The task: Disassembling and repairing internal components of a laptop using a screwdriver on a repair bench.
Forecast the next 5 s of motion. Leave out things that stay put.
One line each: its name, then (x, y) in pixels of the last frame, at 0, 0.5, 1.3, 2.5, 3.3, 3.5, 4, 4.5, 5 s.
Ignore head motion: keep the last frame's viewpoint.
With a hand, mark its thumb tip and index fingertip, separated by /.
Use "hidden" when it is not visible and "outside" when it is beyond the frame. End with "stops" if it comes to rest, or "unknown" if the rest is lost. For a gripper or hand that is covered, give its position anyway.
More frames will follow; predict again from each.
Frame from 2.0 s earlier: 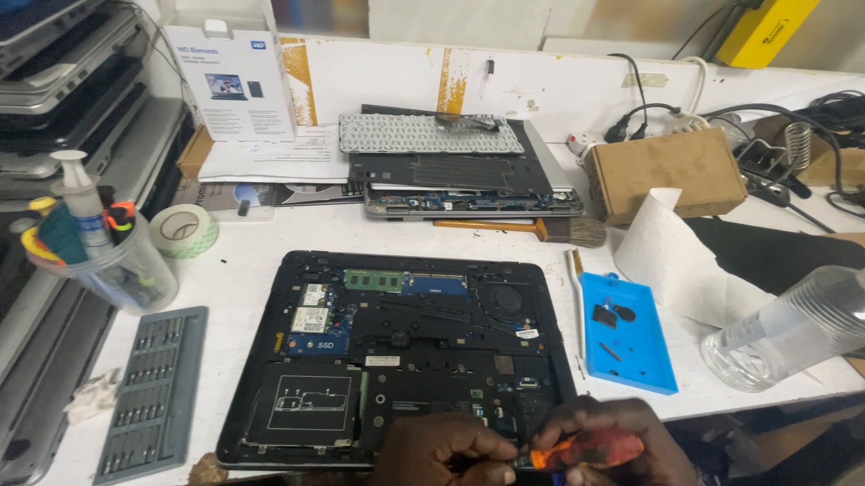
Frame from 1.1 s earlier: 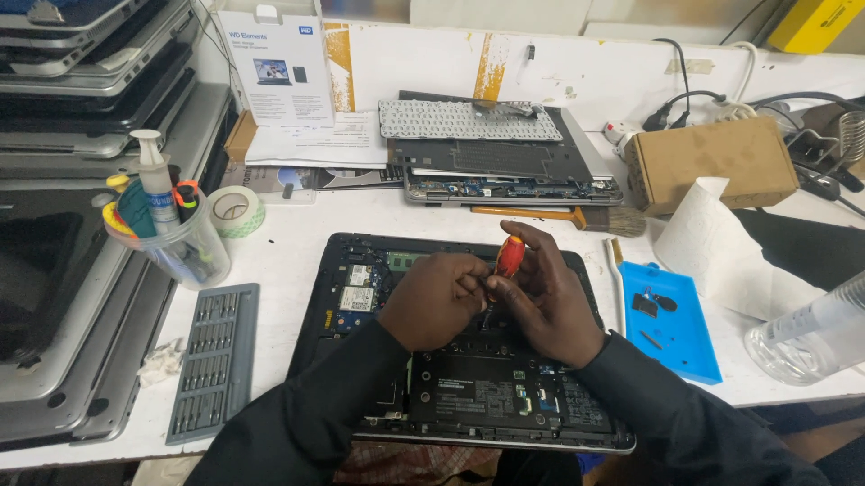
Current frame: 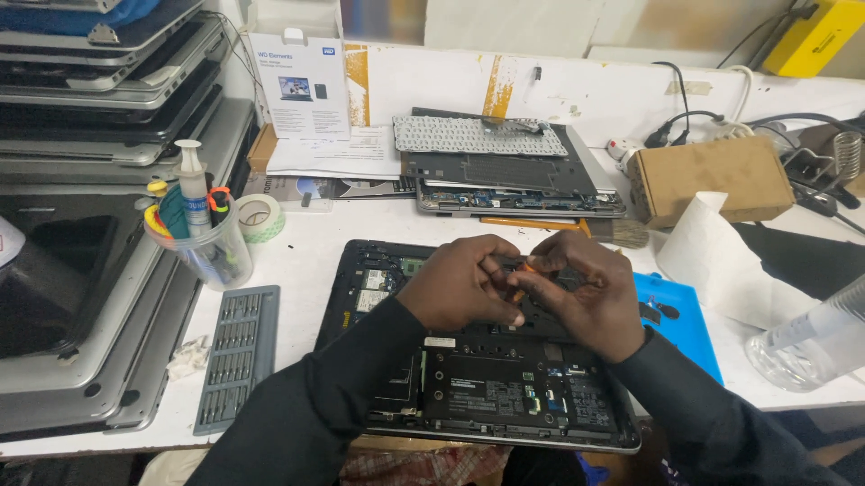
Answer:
red and orange screwdriver: (527, 273) (510, 274) (517, 275) (543, 274) (646, 271) (650, 275) (635, 283) (635, 284) (638, 292)
left hand: (513, 314)/(519, 256) (519, 313)/(527, 236) (517, 311)/(527, 234) (498, 313)/(522, 280) (583, 320)/(613, 267) (589, 319)/(612, 267) (587, 321)/(613, 282) (587, 324)/(611, 286) (586, 325)/(609, 289)
right hand: (519, 278)/(529, 268) (514, 278)/(524, 272) (514, 279)/(529, 270) (544, 282)/(561, 254) (648, 280)/(680, 244) (647, 288)/(671, 256) (632, 294)/(649, 261) (631, 291)/(645, 260) (628, 298)/(647, 280)

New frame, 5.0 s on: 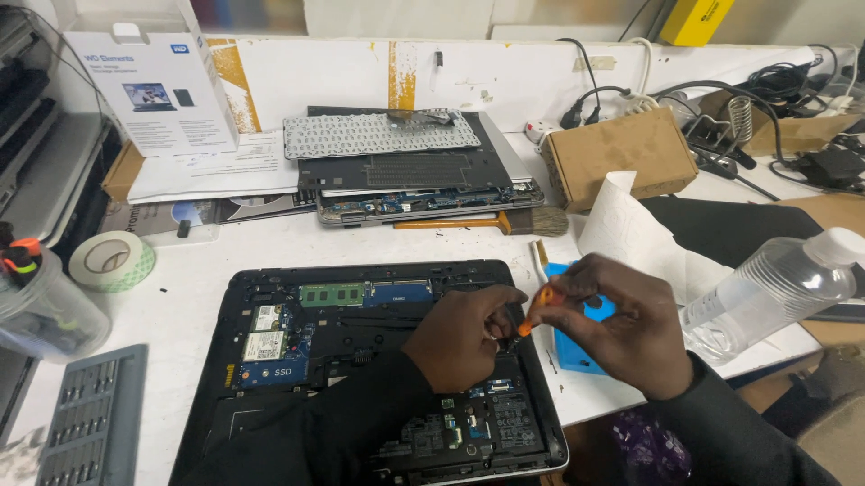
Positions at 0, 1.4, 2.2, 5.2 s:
red and orange screwdriver: (541, 305) (530, 295) (530, 291) (603, 308)
left hand: (500, 338)/(521, 295) (531, 331)/(538, 275) (474, 273)/(467, 217) (371, 431)/(375, 464)
right hand: (531, 313)/(548, 291) (530, 304)/(541, 296) (516, 310)/(534, 279) (606, 326)/(597, 292)

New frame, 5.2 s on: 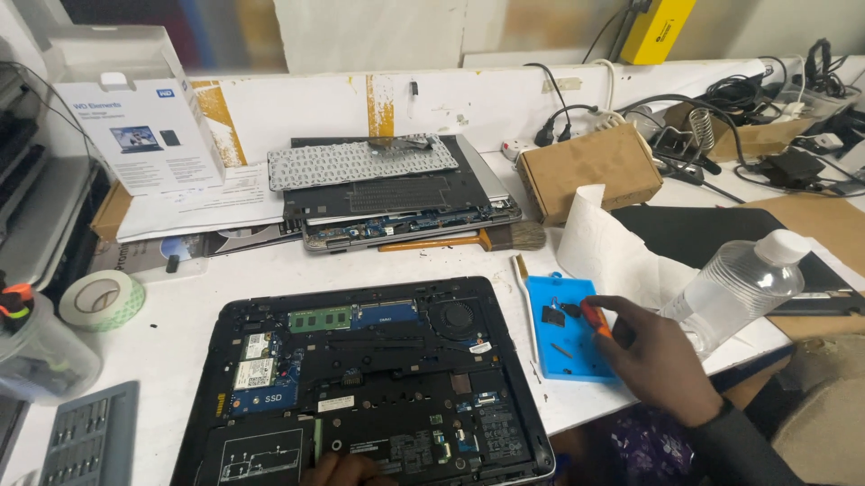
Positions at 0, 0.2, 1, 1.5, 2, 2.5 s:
red and orange screwdriver: (595, 320) (591, 317) (602, 341) stops
partly disassembled grey laptop: (365, 385) (365, 385) (365, 385) (407, 377) (429, 348) (295, 264)
left hand: (376, 458)/outside (394, 465)/outside outside (417, 475)/(413, 472) (350, 335)/(341, 315) outside
right hand: (599, 338)/(588, 305) (595, 337)/(586, 306) outside (472, 443)/(475, 476) (508, 411)/(514, 394) (486, 150)/(513, 224)

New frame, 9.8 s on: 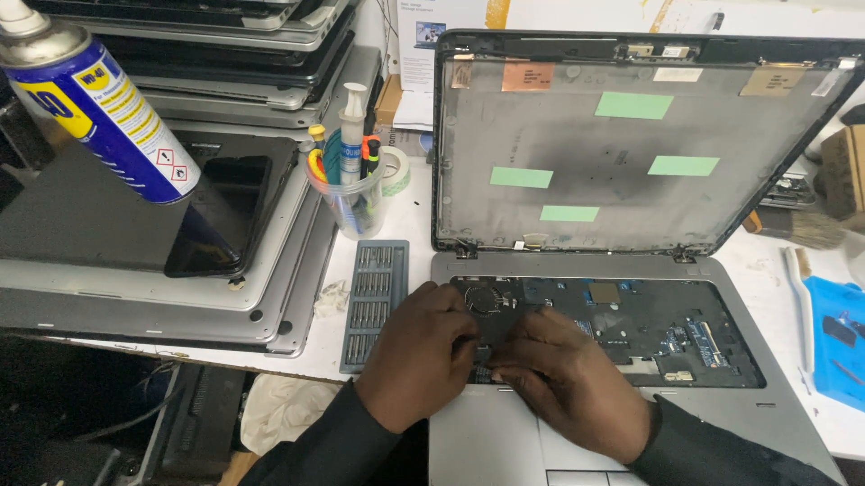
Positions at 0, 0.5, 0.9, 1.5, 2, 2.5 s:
left hand: (463, 338)/(470, 347) (459, 378)/(466, 367) (457, 373)/(468, 360) (462, 374)/(467, 363) (467, 371)/(469, 356) (465, 372)/(474, 352)
right hand: (501, 367)/(491, 369) (494, 370)/(491, 357) (487, 367)/(478, 354) (487, 368)/(483, 360) (489, 368)/(487, 356) (497, 370)/(477, 362)

